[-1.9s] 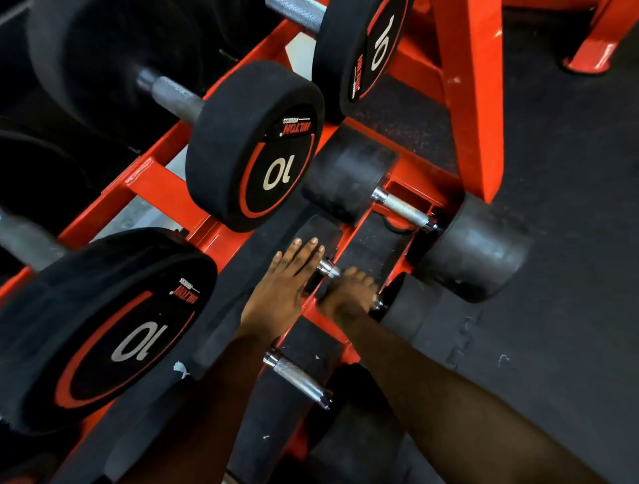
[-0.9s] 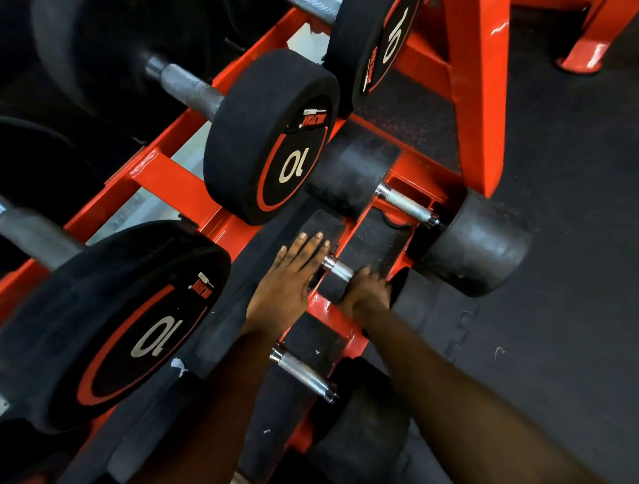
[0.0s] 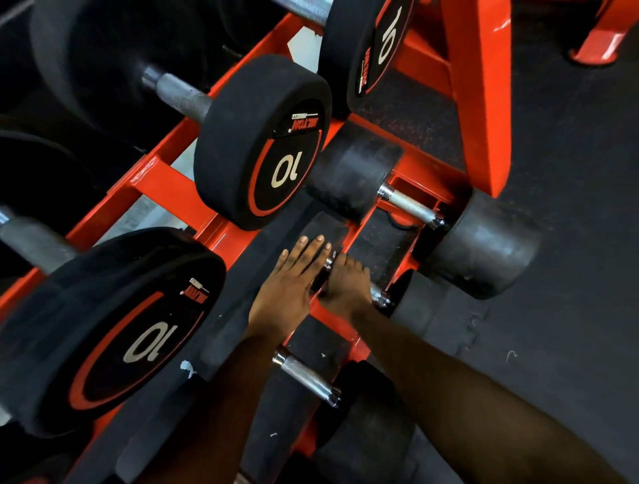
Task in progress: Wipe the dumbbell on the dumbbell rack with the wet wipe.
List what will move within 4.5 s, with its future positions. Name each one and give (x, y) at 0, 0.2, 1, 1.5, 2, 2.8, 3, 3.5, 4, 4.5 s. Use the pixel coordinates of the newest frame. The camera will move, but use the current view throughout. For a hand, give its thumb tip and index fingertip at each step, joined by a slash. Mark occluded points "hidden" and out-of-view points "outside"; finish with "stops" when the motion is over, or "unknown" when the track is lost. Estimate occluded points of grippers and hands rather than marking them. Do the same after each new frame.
white wet wipe: hidden hidden hidden (349, 275) (378, 260) hidden hidden hidden hidden hidden
left hand: (310, 284)/(324, 243) (304, 284)/(323, 243) (310, 285)/(324, 244) (306, 283)/(324, 244) (349, 227)/(361, 199) (350, 204)/(360, 172) (351, 204)/(359, 172) (355, 209)/(367, 180) stops
right hand: (315, 289)/(339, 260) (345, 298)/(357, 281) (313, 297)/(342, 263) (346, 303)/(358, 271) (384, 256)/(387, 253) (370, 216)/(397, 173) (370, 212)/(397, 176) (371, 230)/(396, 188) (395, 222)/(417, 202) (414, 215)/(426, 204)

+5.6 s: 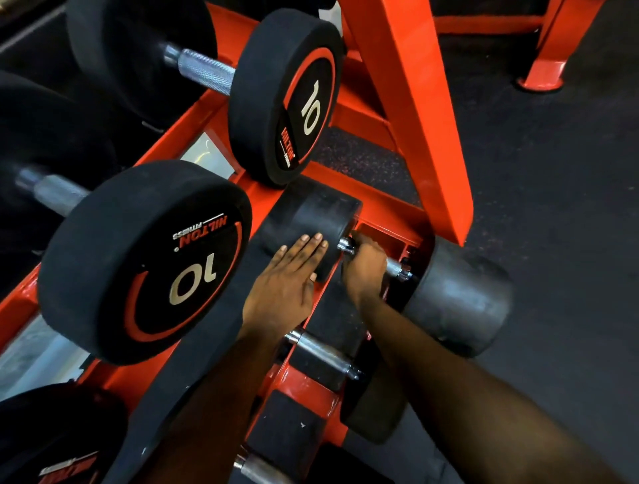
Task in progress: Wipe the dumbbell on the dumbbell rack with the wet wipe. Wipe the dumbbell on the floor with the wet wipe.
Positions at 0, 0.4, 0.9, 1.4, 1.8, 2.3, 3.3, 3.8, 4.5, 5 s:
white wet wipe: hidden hidden hidden (377, 367) (419, 425) (442, 270) hidden hidden hidden hidden
left hand: (308, 276)/(320, 241) (307, 275)/(320, 243) (307, 275)/(320, 244) (342, 338)/(349, 315) (399, 393)/(419, 381) (364, 246)/(366, 102) unknown
right hand: (355, 263)/(353, 239) (372, 263)/(364, 246) (396, 277)/(392, 276) (399, 375)/(392, 366) (453, 428)/(445, 421) (489, 243)/(553, 242) unknown

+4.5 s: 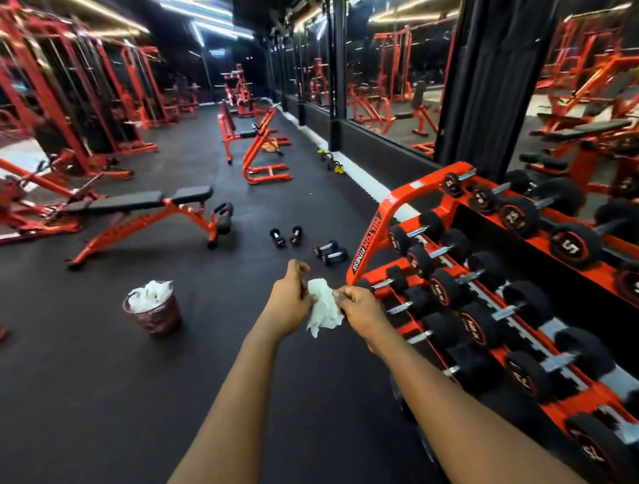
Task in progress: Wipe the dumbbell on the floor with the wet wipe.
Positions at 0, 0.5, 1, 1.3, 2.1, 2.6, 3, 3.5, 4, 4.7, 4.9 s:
white wet wipe: (323, 307) (292, 245) (297, 207) (302, 192) (320, 194) (335, 245) (338, 253) (335, 254) (337, 250) (333, 253) (332, 256)
left hand: (310, 296)/(307, 273) (279, 233)/(283, 226) (286, 201)/(288, 197) (291, 188)/(294, 184) (311, 191)/(310, 193) (322, 246)/(321, 246) (329, 260)/(325, 252) stops
right hand: (333, 294)/(329, 307) (299, 235)/(297, 237) (297, 202)/(296, 203) (303, 191)/(303, 189) (324, 192)/(322, 193) (338, 242)/(338, 244) (335, 261)/(332, 257) (333, 263)/(329, 255) (332, 254)/(336, 251) stops

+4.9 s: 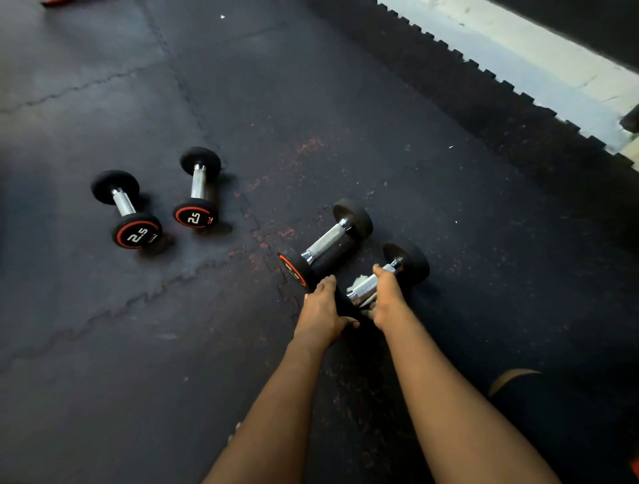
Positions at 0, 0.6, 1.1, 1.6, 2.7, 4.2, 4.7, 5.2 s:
white wet wipe: (360, 288) (392, 269) (389, 260) (364, 274) (338, 221) (317, 237) (310, 254) (322, 236)
left hand: (357, 325)/(329, 275) (356, 326)/(329, 275) (357, 327)/(329, 275) (358, 330)/(330, 277) (316, 283)/(282, 245) stops
right hand: (373, 266)/(360, 275) (360, 287)/(355, 283) (373, 279)/(369, 281) (370, 266)/(368, 275) (322, 239)/(325, 245) (330, 217)/(318, 229) (322, 231)/(307, 240) (332, 228)/(322, 229)

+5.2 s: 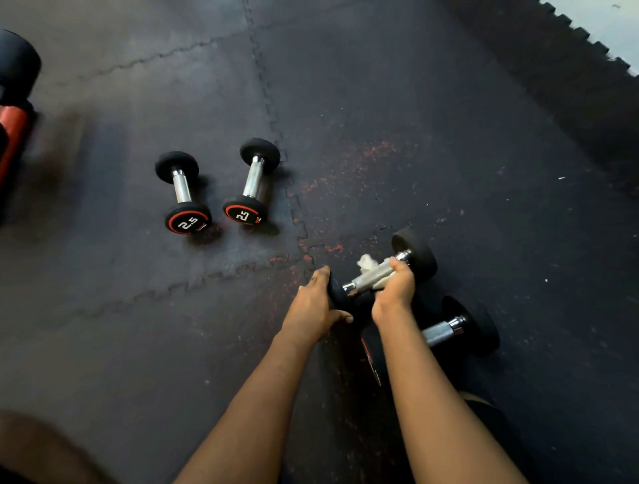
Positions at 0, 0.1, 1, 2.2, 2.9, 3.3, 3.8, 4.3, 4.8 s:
white wet wipe: (372, 268) (372, 263) (334, 195) (249, 172) (245, 160) (251, 164) (243, 173) (260, 196) (201, 161)
left hand: (349, 321)/(324, 267) (349, 319)/(324, 266) (302, 196)/(274, 187) (269, 205)/(231, 208) (269, 207)/(229, 204) (267, 210)/(229, 203) (266, 210)/(228, 201) (264, 210)/(226, 201) (189, 196)/(150, 215)
right hand: (387, 261)/(374, 261) (388, 256)/(371, 256) (339, 201)/(331, 202) (250, 194)/(249, 202) (253, 176)/(248, 185) (253, 182)/(249, 162) (252, 163)/(241, 166) (258, 199)/(252, 201) (206, 168)/(198, 165)

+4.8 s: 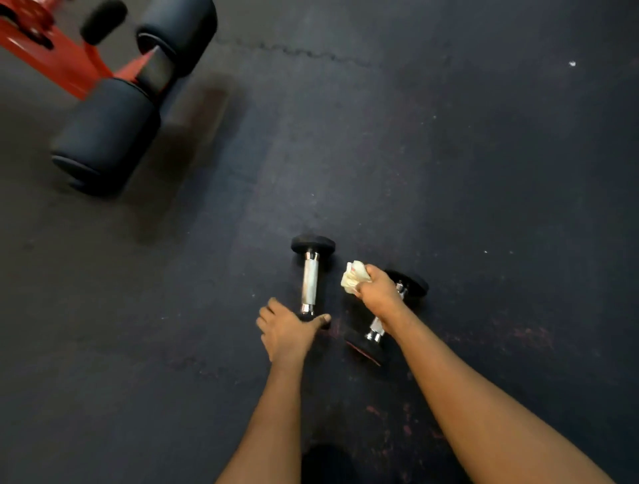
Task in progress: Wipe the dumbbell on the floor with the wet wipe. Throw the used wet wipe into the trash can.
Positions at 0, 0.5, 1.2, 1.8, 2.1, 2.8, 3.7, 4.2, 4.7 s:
white wet wipe: (354, 277) (314, 270) (303, 266) (302, 267) (301, 268) (321, 273) (328, 297) (389, 314) outside
left hand: (327, 315)/(275, 305) (332, 320)/(286, 307) (334, 321)/(288, 307) (337, 319)/(292, 306) (335, 321)/(290, 307) (334, 322)/(290, 306) (334, 322)/(291, 306) (320, 298)/(321, 293) outside
right hand: (357, 291)/(348, 279) (317, 263)/(306, 270) (323, 284)/(297, 281) (307, 301)/(307, 304) (316, 279)/(298, 267) (316, 256)/(308, 263) (327, 303)/(323, 298) (394, 332)/(379, 307) outside

